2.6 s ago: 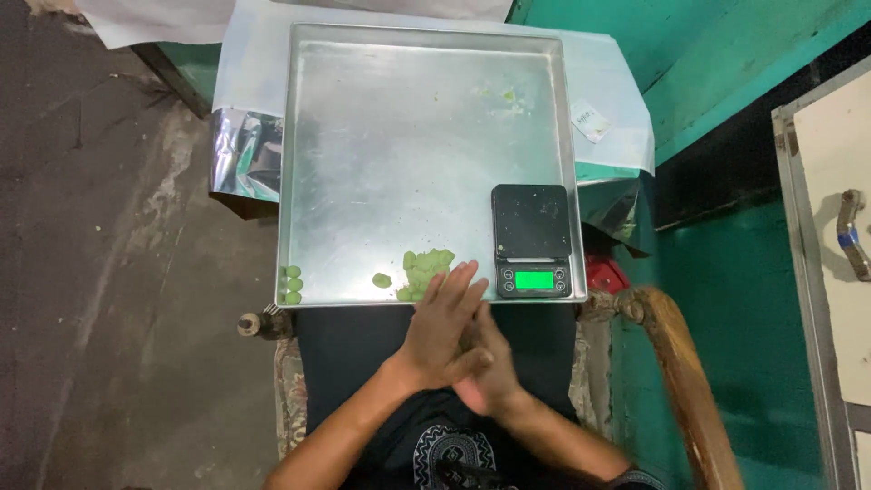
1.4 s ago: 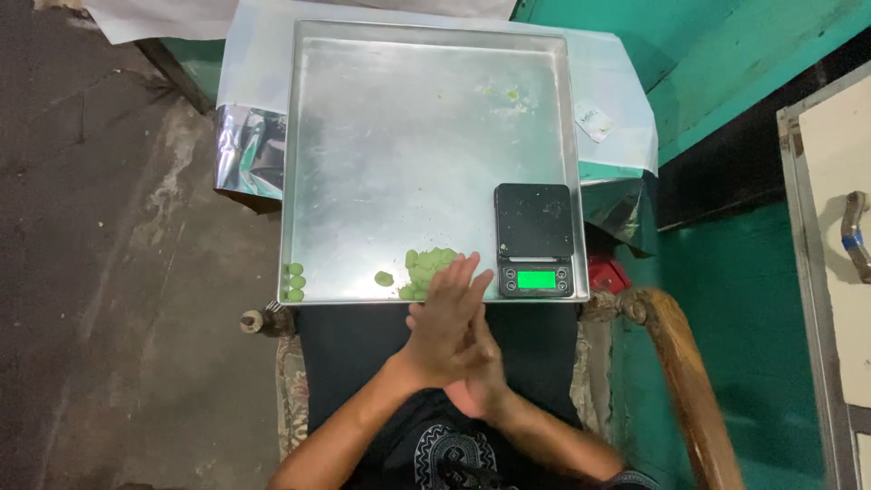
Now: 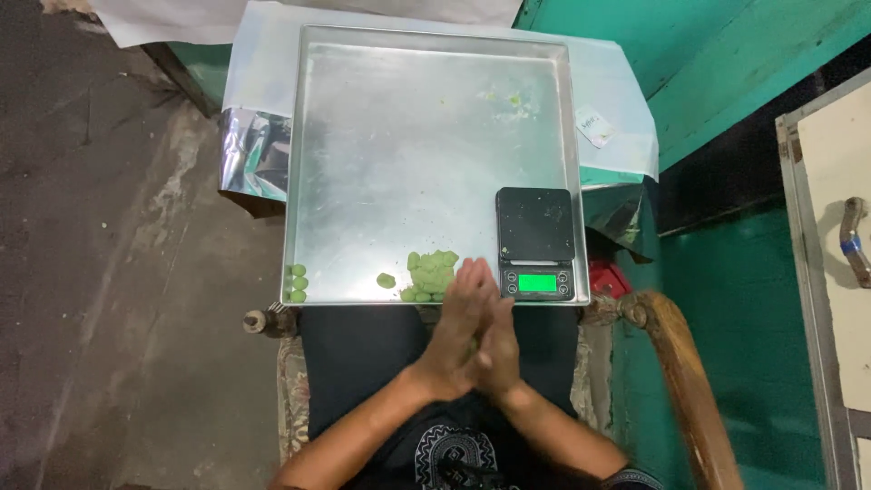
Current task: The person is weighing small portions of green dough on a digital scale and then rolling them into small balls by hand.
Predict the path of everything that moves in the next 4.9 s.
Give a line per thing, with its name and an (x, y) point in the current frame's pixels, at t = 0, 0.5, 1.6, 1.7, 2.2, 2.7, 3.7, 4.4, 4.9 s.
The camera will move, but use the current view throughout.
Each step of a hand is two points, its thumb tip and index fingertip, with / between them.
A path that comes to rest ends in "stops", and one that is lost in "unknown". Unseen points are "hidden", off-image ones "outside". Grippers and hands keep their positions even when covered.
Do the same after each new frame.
small green dough ball: hidden hidden hidden (442, 341) hidden hidden hidden (480, 327) hidden
left hand: (484, 358)/(487, 282) (434, 299)/(454, 266) (452, 317)/(459, 291) (455, 315)/(459, 285) (421, 292)/(444, 266) (440, 300)/(451, 268) (503, 342)/(493, 258) (497, 349)/(483, 265) (491, 364)/(491, 271)
right hand: (499, 307)/(472, 268) (466, 317)/(476, 245) (412, 344)/(421, 275) (439, 329)/(451, 252) (428, 306)/(436, 259) (448, 319)/(458, 253) (497, 286)/(455, 265) (517, 281)/(474, 250) (510, 284)/(483, 243)

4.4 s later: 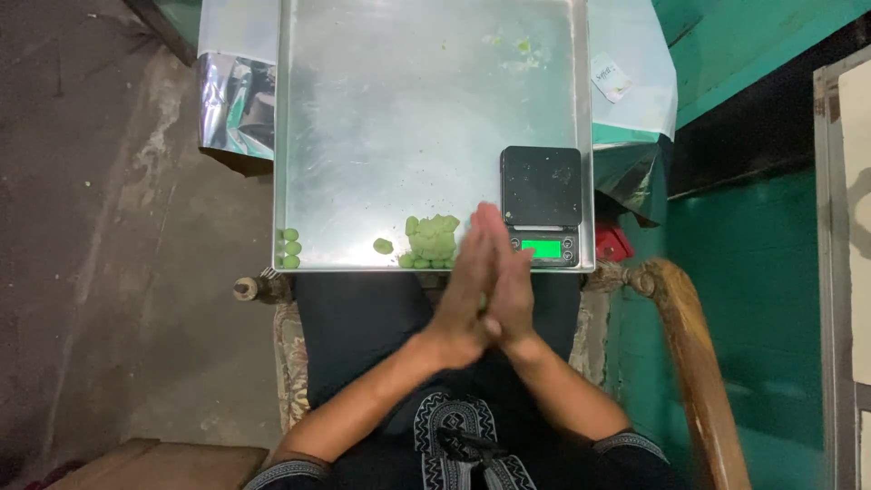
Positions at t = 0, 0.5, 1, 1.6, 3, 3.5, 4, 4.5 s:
left hand: (500, 324)/(486, 235) (494, 341)/(495, 242) (452, 327)/(463, 228) (481, 314)/(467, 236) (474, 327)/(473, 233) (494, 343)/(496, 251) (503, 347)/(497, 247) (460, 271)/(463, 240)
right hand: (522, 251)/(476, 218) (515, 255)/(487, 211) (487, 268)/(464, 227) (506, 287)/(493, 226) (504, 296)/(470, 234) (501, 276)/(465, 239) (500, 277)/(450, 249) (481, 306)/(489, 222)

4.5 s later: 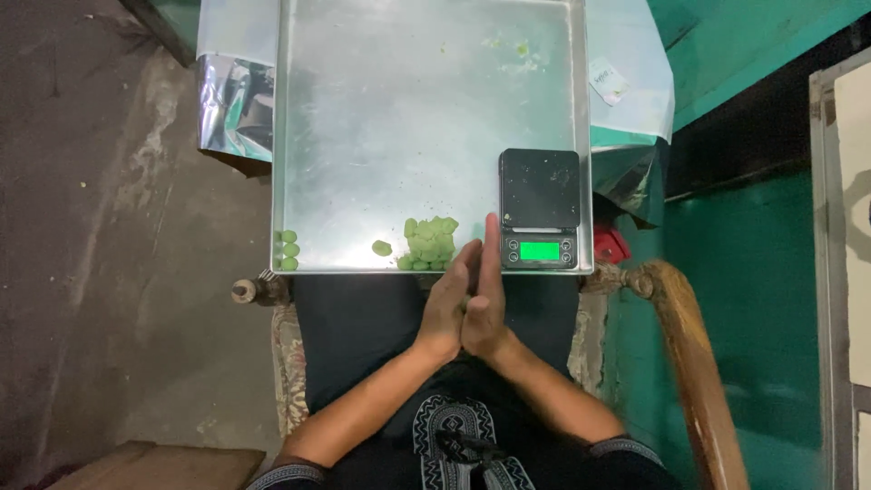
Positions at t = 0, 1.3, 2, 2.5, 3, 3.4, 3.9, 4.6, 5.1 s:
small green dough ball: hidden hidden hidden (446, 294) (452, 282) (388, 251) (316, 218) (290, 227) (290, 227)
left hand: (459, 275)/(462, 245) (431, 318)/(451, 247) (433, 257)/(453, 229) (447, 267)/(455, 246) (450, 277)/(454, 254) (427, 275)/(436, 258) (451, 299)/(462, 297) (445, 299)/(452, 285) (439, 286)/(442, 276)
right hand: (480, 310)/(488, 227) (432, 344)/(442, 252) (436, 327)/(439, 251) (476, 298)/(482, 231) (445, 291)/(450, 269) (423, 267)/(427, 245) (314, 224)/(314, 210) (315, 229)/(298, 209) (444, 246)/(443, 229)

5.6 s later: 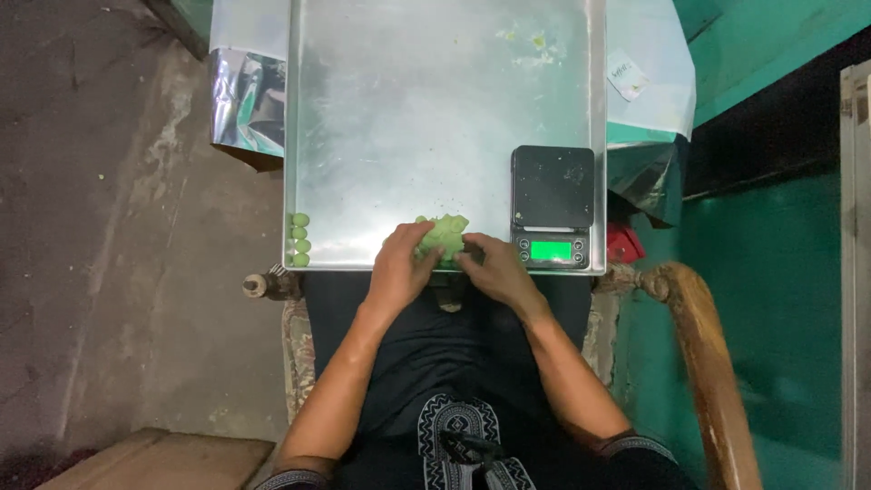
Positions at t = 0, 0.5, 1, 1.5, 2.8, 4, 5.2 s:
small green dough piece: hidden hidden hidden hidden (553, 197) (553, 197) (522, 218)
right hand: (454, 255)/(460, 241) (442, 251)/(456, 252) (445, 251)/(458, 248) (445, 249)/(456, 247) (575, 198)/(582, 184) (598, 217)/(602, 208) (523, 224)/(524, 221)

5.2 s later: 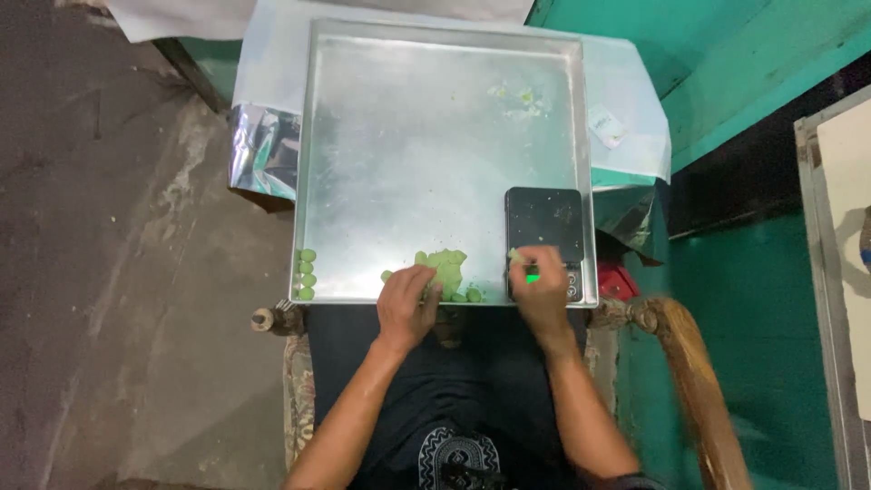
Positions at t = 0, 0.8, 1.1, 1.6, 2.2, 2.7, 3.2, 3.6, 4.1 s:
small green dough piece: (516, 255) (452, 317) (458, 322) (457, 317) (456, 333) (457, 327) stops
left hand: (438, 285)/(437, 274) (453, 316)/(454, 307) (452, 325)/(453, 309) (458, 327)/(460, 311) (457, 328)/(465, 324) (452, 325)/(464, 326) (457, 328)/(474, 340) (456, 329)/(466, 309) (455, 329)/(464, 324)
right hand: (517, 261)/(517, 258) (457, 327)/(457, 313) (455, 333)/(452, 308) (461, 319)/(458, 315) (460, 336)/(455, 324) (458, 331)/(452, 317) (457, 335)/(458, 335) (457, 332)/(453, 313) (461, 331)/(461, 327)

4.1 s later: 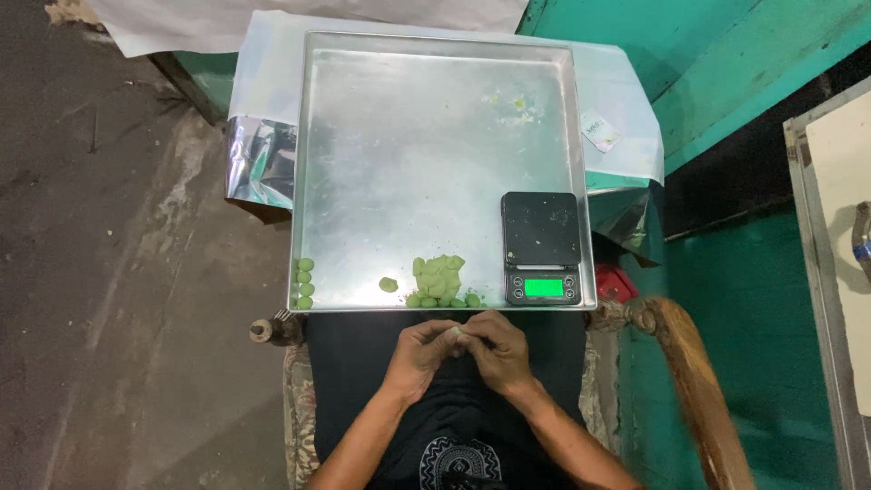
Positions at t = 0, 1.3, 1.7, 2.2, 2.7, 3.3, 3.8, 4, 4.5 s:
left hand: (455, 335)/(464, 330) (451, 330)/(460, 334) (456, 331)/(469, 323) (457, 340)/(461, 315) (453, 331)/(457, 325) (455, 331)/(451, 324) (457, 332)/(452, 310) (455, 330)/(457, 322) (451, 332)/(458, 334)

